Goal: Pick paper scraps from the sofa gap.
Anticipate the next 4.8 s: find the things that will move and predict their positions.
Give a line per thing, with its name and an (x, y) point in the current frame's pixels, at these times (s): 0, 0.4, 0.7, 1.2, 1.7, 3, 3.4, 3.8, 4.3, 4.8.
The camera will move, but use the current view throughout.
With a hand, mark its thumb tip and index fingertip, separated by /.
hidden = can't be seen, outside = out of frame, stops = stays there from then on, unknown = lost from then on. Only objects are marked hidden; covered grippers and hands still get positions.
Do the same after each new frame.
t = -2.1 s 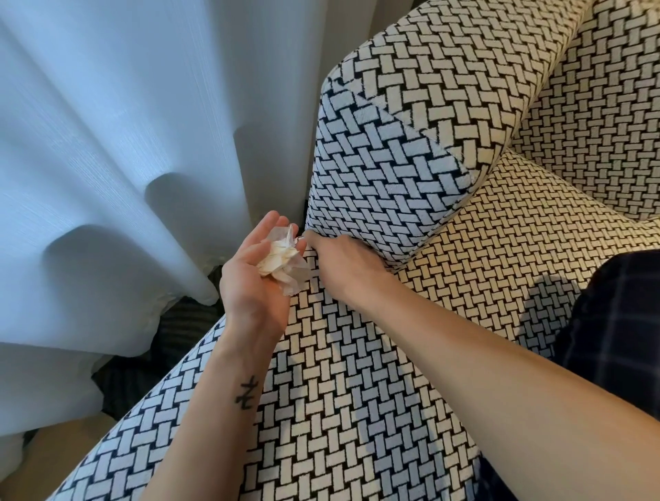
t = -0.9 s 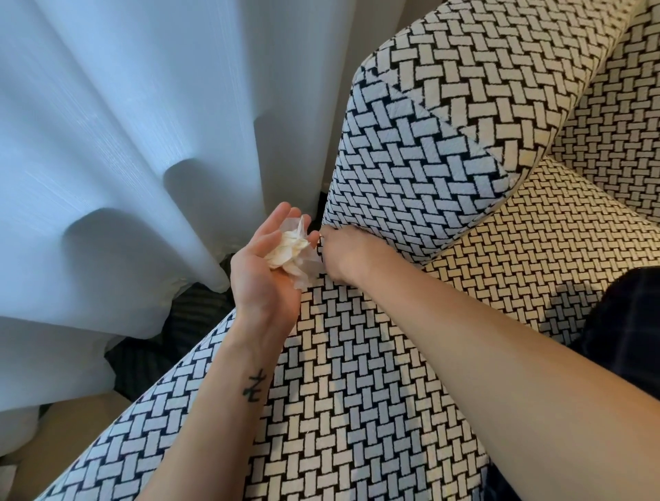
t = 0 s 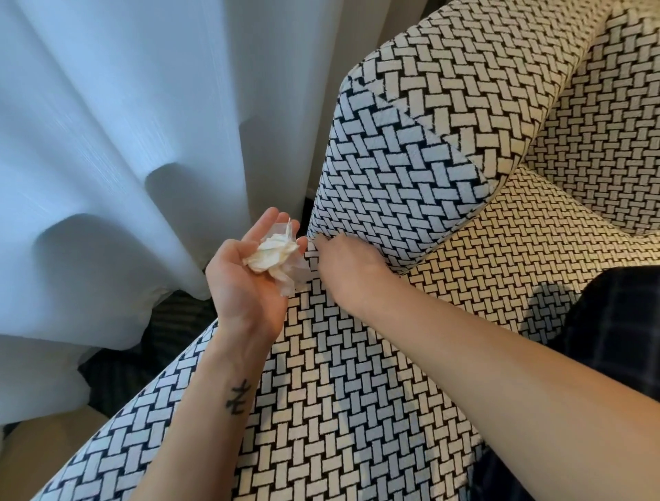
bunch of crumpled white and translucent paper scraps: (277, 256) (277, 255) (283, 254) (303, 258) (316, 264) (644, 264) outside outside outside outside
left hand: (259, 254)/(280, 219) (257, 240)/(285, 216) (256, 237)/(291, 220) (274, 225)/(318, 224) (324, 249)/(330, 225) outside outside outside outside outside
right hand: (337, 259)/(326, 242) (343, 254)/(330, 239) (357, 261)/(336, 244) (350, 254)/(344, 238) (317, 265)/(317, 226) outside outside outside outside outside

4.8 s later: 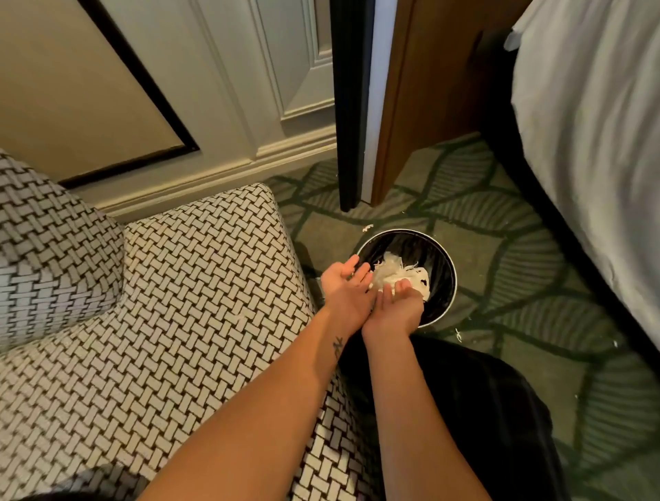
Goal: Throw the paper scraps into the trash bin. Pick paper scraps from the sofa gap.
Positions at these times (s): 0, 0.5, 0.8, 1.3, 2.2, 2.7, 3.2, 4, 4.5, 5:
left hand: (351, 271)/(359, 262) (225, 359)/(251, 319) outside outside outside outside outside outside outside outside
right hand: (403, 285)/(395, 280) (326, 345)/(309, 315) outside outside outside outside outside outside outside outside

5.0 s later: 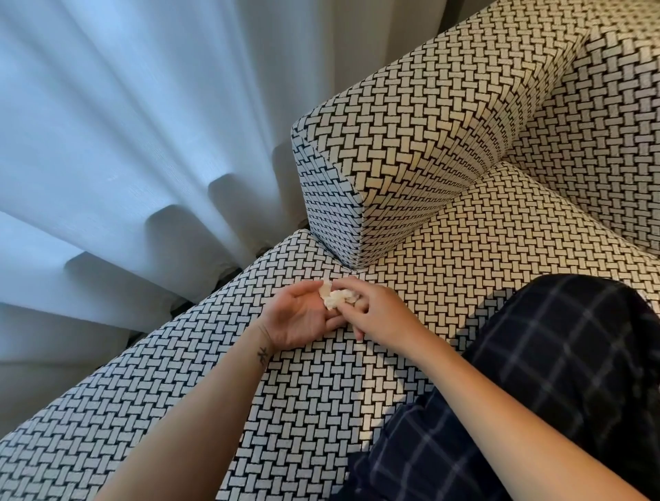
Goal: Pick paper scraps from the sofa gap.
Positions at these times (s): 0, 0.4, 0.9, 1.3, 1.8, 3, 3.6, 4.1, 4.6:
crumpled white paper scraps: (337, 297) (335, 299) (332, 301) (333, 302) (336, 303) (336, 302) (335, 302) (331, 321) (301, 282)
left hand: (330, 287)/(360, 293) (331, 305)/(359, 293) (331, 284)/(355, 292) (329, 279)/(359, 296) (331, 280)/(361, 302) (333, 279)/(363, 301) (328, 280)/(360, 299) (327, 287)/(359, 318) (289, 264)/(325, 267)
right hand: (338, 302)/(329, 281) (345, 279)/(348, 265) (331, 272)/(333, 258) (335, 272)/(354, 286) (341, 276)/(354, 282) (348, 267)/(334, 254) (343, 275)/(342, 273) (351, 276)/(339, 264) (337, 275)/(334, 264)

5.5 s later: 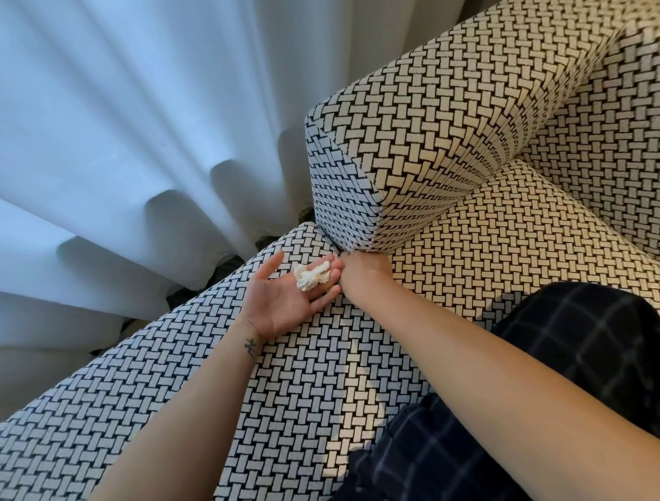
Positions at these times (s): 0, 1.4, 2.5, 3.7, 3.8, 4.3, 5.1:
right hand: (355, 277)/(350, 263) (362, 276)/(359, 263) (376, 275)/(365, 260) (405, 278)/(370, 255) (401, 279)/(376, 257) (367, 262)/(392, 260) (371, 268)/(371, 265)

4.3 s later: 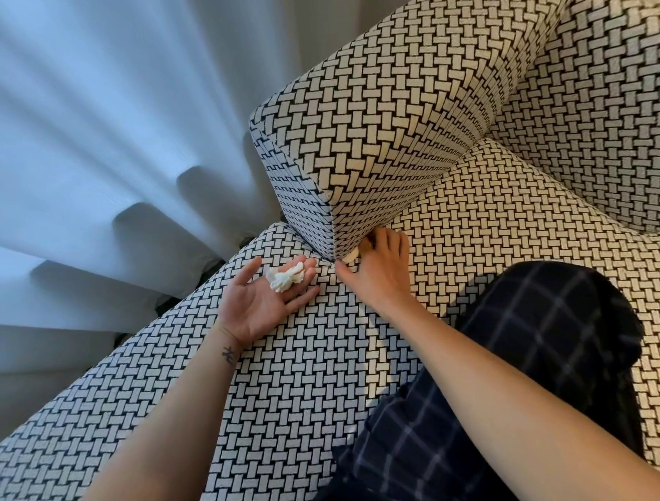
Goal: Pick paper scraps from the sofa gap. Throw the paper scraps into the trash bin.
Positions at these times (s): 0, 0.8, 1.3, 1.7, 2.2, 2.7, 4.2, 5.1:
crumpled white paper scraps: (286, 277) (286, 277) (313, 290) (401, 281) outside outside hidden hidden
small white paper wad: (353, 254) (354, 267) (344, 285) hidden hidden hidden hidden hidden
left hand: (269, 261)/(307, 266) (269, 261)/(308, 267) (304, 275)/(332, 277) (394, 267)/(415, 266) outside outside outside outside
right hand: (337, 258)/(365, 253) (338, 265)/(340, 261) (331, 293)/(327, 272) (406, 291)/(414, 250) outside outside outside outside

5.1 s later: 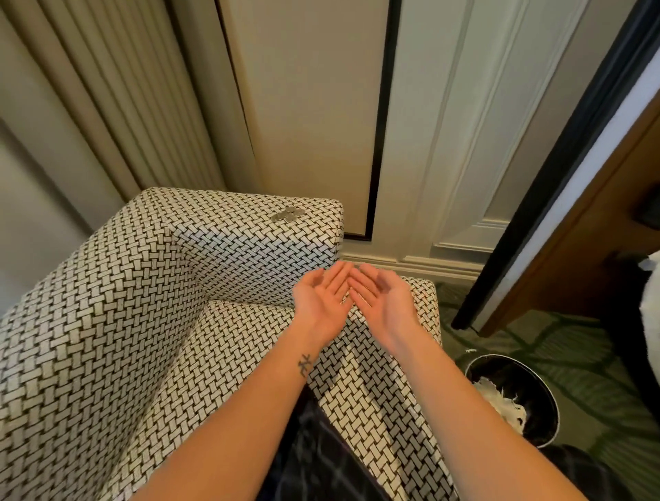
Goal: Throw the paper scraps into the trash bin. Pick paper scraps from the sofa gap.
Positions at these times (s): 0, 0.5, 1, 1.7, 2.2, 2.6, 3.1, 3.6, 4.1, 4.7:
left hand: (327, 272)/(349, 266) (273, 220)/(292, 213) (264, 209)/(268, 191) (282, 215)/(280, 194) (278, 216)/(279, 199) (277, 216)/(278, 206) (277, 211)/(277, 208) (289, 212)/(290, 200) (282, 215)/(282, 193) (283, 214)/(282, 198)
right hand: (374, 272)/(358, 267) (314, 207)/(305, 208) (298, 206)/(288, 191) (297, 214)/(294, 210) (300, 214)/(300, 213) (292, 218)/(296, 222) (291, 218)/(299, 224) (292, 211)/(300, 203) (290, 209)/(286, 203) (296, 210)/(284, 200)

